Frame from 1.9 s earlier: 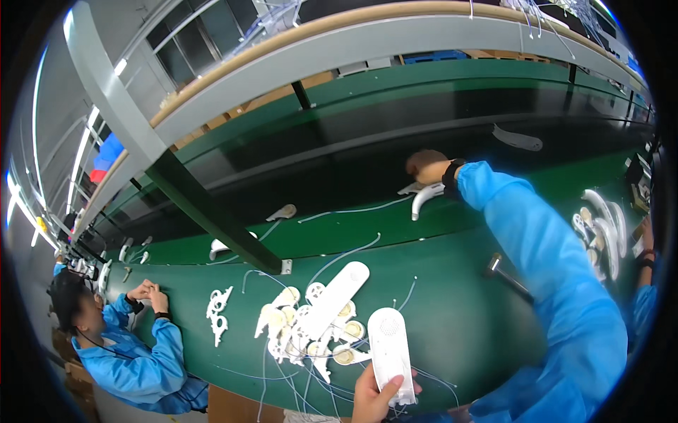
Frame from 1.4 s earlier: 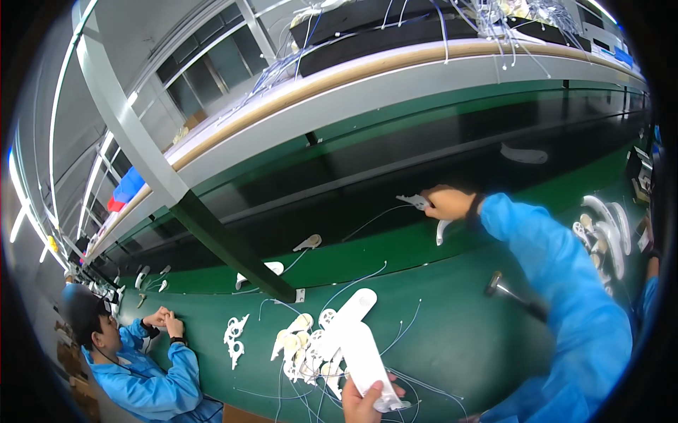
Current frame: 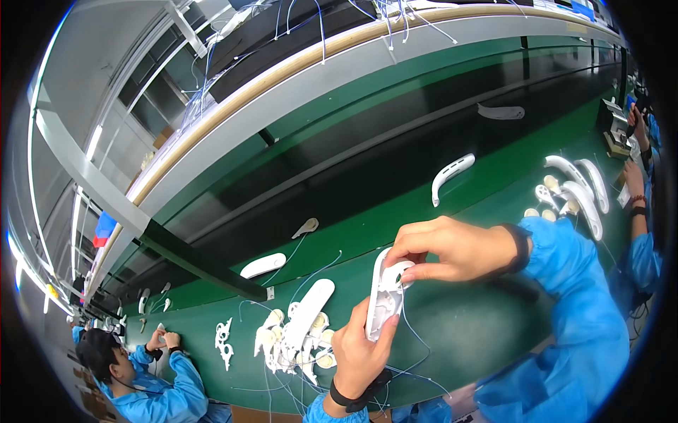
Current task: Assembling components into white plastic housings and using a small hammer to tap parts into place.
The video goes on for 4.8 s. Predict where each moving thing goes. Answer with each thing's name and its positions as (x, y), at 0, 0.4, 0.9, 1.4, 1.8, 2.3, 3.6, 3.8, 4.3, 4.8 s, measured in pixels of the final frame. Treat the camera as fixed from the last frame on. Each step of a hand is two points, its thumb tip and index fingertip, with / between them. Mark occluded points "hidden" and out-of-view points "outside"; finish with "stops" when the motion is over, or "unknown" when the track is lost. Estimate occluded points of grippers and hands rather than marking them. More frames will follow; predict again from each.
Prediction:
small hammer: (473, 269) (473, 269) (473, 269) (473, 269) (473, 269) (464, 286) (481, 279) stops
white plastic housing: (383, 296) (387, 295) (396, 292) (411, 292) (429, 282) (422, 283) (486, 137) stops
white plastic housing: (450, 174) (450, 174) (450, 174) (450, 174) (450, 174) (450, 174) (465, 138) (420, 215) (350, 280) (354, 278)
white insert with blue wire: (395, 277) (397, 276) (399, 271) (402, 279) (418, 280) (415, 284) hidden hidden hidden hidden
white insert with blue wire: (307, 227) (307, 227) (307, 227) (307, 227) (307, 227) (307, 227) (307, 227) (307, 227) (435, 154) (474, 213)
left hand: (391, 316)/(376, 298) (392, 315)/(377, 299) (397, 318)/(382, 304) (405, 322)/(388, 305) (415, 319)/(409, 276) (409, 321)/(411, 282) (433, 196)/(435, 197) (396, 212)/(408, 209) (347, 283)/(352, 276) (361, 287)/(364, 283)
right hand: (407, 282)/(390, 265) (408, 280)/(391, 264) (398, 283)/(386, 253) (399, 283)/(396, 276) (470, 283)/(477, 257) (488, 303)/(490, 303) (490, 158)/(480, 153) (455, 222)/(445, 220) (434, 175)/(428, 168) (461, 220)/(442, 202)

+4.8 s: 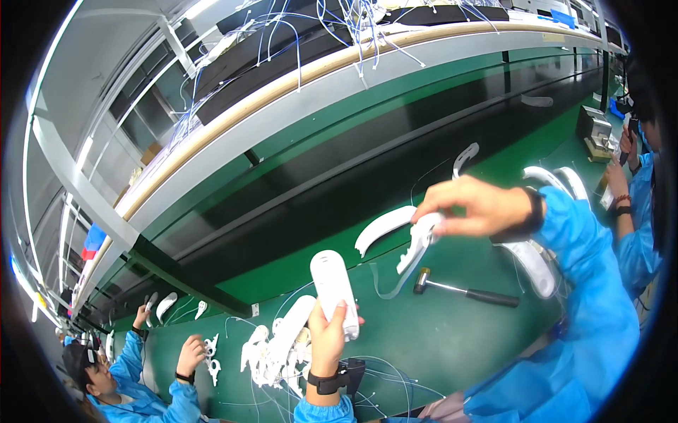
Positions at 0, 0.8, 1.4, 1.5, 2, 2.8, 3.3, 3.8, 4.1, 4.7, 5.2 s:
white plastic housing: (335, 293) (355, 308) (367, 314) (368, 314) (410, 306) (389, 305) (409, 304) (425, 173) stops
white plastic housing: (383, 226) (383, 226) (383, 226) (383, 226) (383, 226) (383, 226) (383, 226) (383, 226) (473, 175) (325, 371) (305, 389)
white insert with blue wire: (421, 238) (370, 291) (382, 288) (382, 288) (411, 293) (398, 298) (413, 305) hidden hidden hidden hidden
white insert with blue wire: hidden hidden hidden hidden (260, 283) (260, 283) (260, 283) (260, 283) (260, 283) (260, 283) (292, 269)
left hand: (342, 301)/(345, 298) (374, 322)/(368, 312) (386, 325)/(379, 322) (387, 325)/(380, 322) (415, 329)/(397, 290) (400, 331)/(392, 298) (407, 350)/(378, 308) (384, 354)/(351, 325) (402, 348)/(368, 319) (310, 376)/(325, 357) (299, 394)/(306, 383)
right hand: (435, 236)/(417, 219) (381, 294)/(361, 282) (378, 299)/(367, 283) (377, 300)/(369, 287) (417, 294)/(421, 276) (473, 302)/(478, 296) (412, 305)/(406, 299) (471, 184)/(461, 174) (483, 185)/(473, 181) (328, 335)/(308, 333) (302, 266)/(301, 254)

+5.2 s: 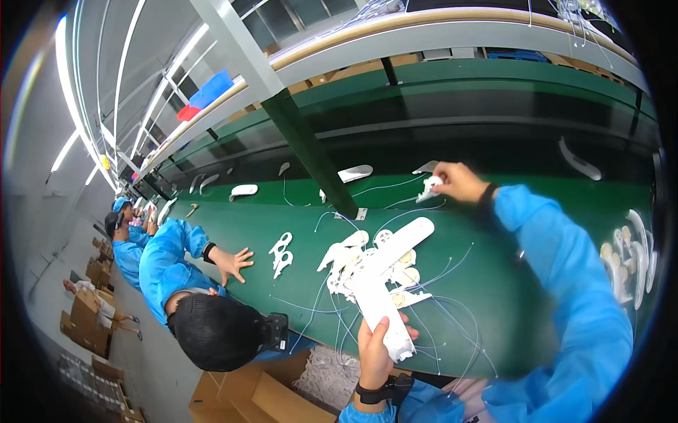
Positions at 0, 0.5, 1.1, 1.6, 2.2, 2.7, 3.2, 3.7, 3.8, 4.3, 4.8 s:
small hammer: (521, 256) (521, 256) (521, 256) (521, 256) (521, 256) (542, 279) (548, 273) stops
white plastic housing: (382, 315) (399, 281) (476, 278) (492, 274) (526, 265) (507, 267) (535, 269) (602, 154) (604, 163) (652, 172) (652, 172)
white plastic housing: (355, 172) (355, 172) (355, 172) (355, 172) (355, 172) (355, 172) (355, 172) (462, 174) (461, 175) (465, 177) (432, 176)
white insert with blue wire: (430, 187) (553, 221) (531, 242) (528, 244) (536, 252) (519, 255) (552, 254) hidden hidden hidden hidden
white insert with blue wire: (427, 167) (427, 167) (427, 167) (427, 167) (427, 167) (427, 167) (427, 167) (427, 167) (427, 167) (543, 173) (571, 156)
left hand: (383, 317)/(392, 309) (400, 288)/(401, 278) (467, 308)/(464, 283) (474, 304)/(468, 295) (490, 303)/(500, 253) (477, 302)/(488, 263) (500, 308)/(503, 252) (458, 207)/(440, 184) (454, 198)/(435, 177) (463, 200)/(453, 184) (450, 178)/(444, 177)
right hand: (434, 190)/(436, 179) (547, 229)/(532, 203) (498, 271)/(482, 252) (491, 261)/(482, 240) (540, 276)/(552, 242) (552, 304)/(551, 302) (545, 282)/(546, 260) (607, 167)/(601, 170) (610, 180)/(614, 183) (535, 180)/(533, 174) (560, 163)/(554, 156)

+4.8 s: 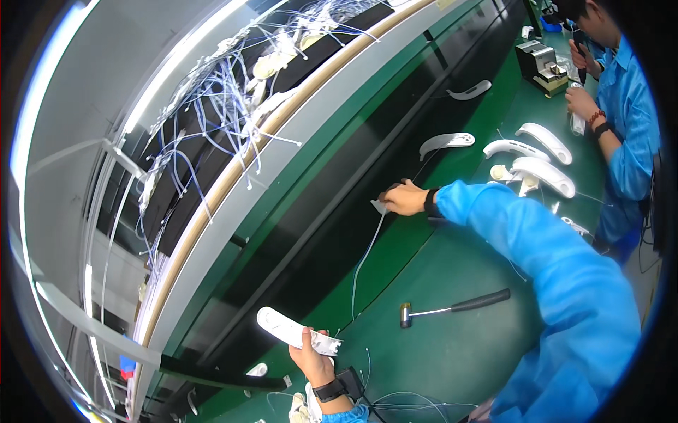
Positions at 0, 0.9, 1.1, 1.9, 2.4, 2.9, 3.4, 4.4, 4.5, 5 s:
small hammer: (450, 309) (450, 309) (450, 309) (450, 309) (450, 309) (450, 309) (450, 309) (429, 305) stops
white plastic housing: (297, 332) (316, 369) (308, 379) (314, 391) (311, 399) (316, 404) (354, 377) (367, 365) (389, 353) (404, 170)
white plastic housing: (256, 370) (256, 370) (256, 370) (256, 370) (256, 370) (256, 370) (256, 370) (256, 370) (256, 370) (338, 296)
white insert with blue wire: (382, 203) (379, 261) (337, 318) (288, 412) (286, 403) (321, 382) (356, 362) (363, 354) (383, 342) hidden
left hand: (304, 329)/(302, 329) (332, 359)/(332, 356) (331, 363)/(330, 361) (368, 371)/(357, 361) (371, 373)/(358, 368) (383, 375)/(370, 370) (399, 372)/(373, 349) (399, 372)/(369, 348) (414, 368)/(380, 336) (348, 311)/(324, 303)
right hand: (388, 205)/(381, 204) (397, 237)/(399, 233) (391, 257)/(389, 250) (348, 346)/(342, 341) (341, 350)/(333, 344) (347, 360)/(343, 348) (439, 321)/(425, 293) (444, 299)/(429, 280) (417, 319)/(408, 305) (436, 149)/(438, 144)

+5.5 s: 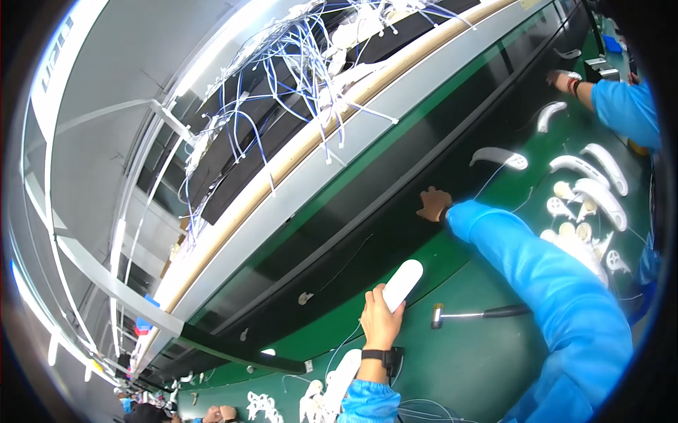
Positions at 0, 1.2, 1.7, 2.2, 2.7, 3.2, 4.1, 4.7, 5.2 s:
small hammer: (479, 314) (479, 314) (479, 314) (479, 314) (479, 314) (479, 314) (479, 314) (476, 316) (473, 332)
white plastic housing: (398, 288) (357, 363) (364, 364) (363, 376) (379, 368) (375, 371) (414, 358) (420, 356) (422, 356)
white insert with blue wire: (428, 205) (389, 335) (383, 334) (397, 334) (385, 342) (381, 342) (411, 340) (414, 346) (416, 345)
left hand: (403, 304)/(384, 288) (391, 356)/(375, 335) (394, 363)/(376, 340) (380, 369)/(382, 344) (390, 367)/(382, 345) (399, 370)/(383, 349) (425, 373)/(408, 351) (430, 370)/(413, 340) (430, 370)/(412, 341)
right hand: (420, 211)/(430, 204) (395, 354)/(370, 343) (383, 353)/(364, 336) (400, 353)/(380, 338) (387, 355)/(375, 340) (383, 354)/(366, 336) (401, 348)/(399, 341) (498, 323)/(502, 303) (493, 339)/(495, 340)

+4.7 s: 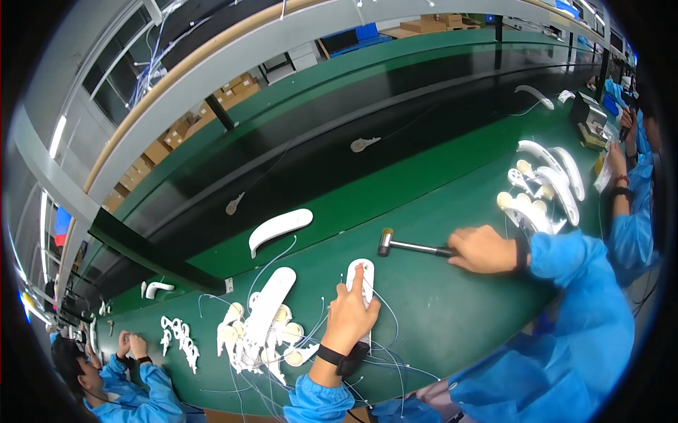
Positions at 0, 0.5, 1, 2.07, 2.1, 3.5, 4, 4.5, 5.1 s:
small hammer: (429, 250) (425, 266) (428, 251) (440, 252) (440, 252) (440, 252) (440, 252) (440, 252) (421, 237)
white plastic housing: (360, 288) (361, 290) (358, 289) (422, 176) stops
white plastic housing: (280, 226) (280, 226) (280, 226) (362, 190) (363, 187) (346, 259) (357, 268) (363, 278) (341, 277)
white insert with blue wire: (363, 144) (363, 144) (363, 144) (421, 115) (421, 116) (357, 235) (364, 238) (368, 247) (341, 261)
left hand: (373, 303)/(357, 265) (373, 303)/(356, 267) (372, 304)/(354, 268) (367, 209)/(350, 189) (369, 208)/(352, 189) (357, 281)/(342, 248) (364, 281)/(354, 259) (373, 287)/(346, 249) (351, 298)/(341, 260)
right hand: (450, 263)/(455, 244) (447, 278)/(446, 280) (450, 268)/(449, 259) (408, 130)/(416, 125) (406, 131)/(414, 126) (358, 237)/(346, 223) (354, 246)/(334, 217) (354, 239)/(355, 239) (452, 257)/(453, 250)

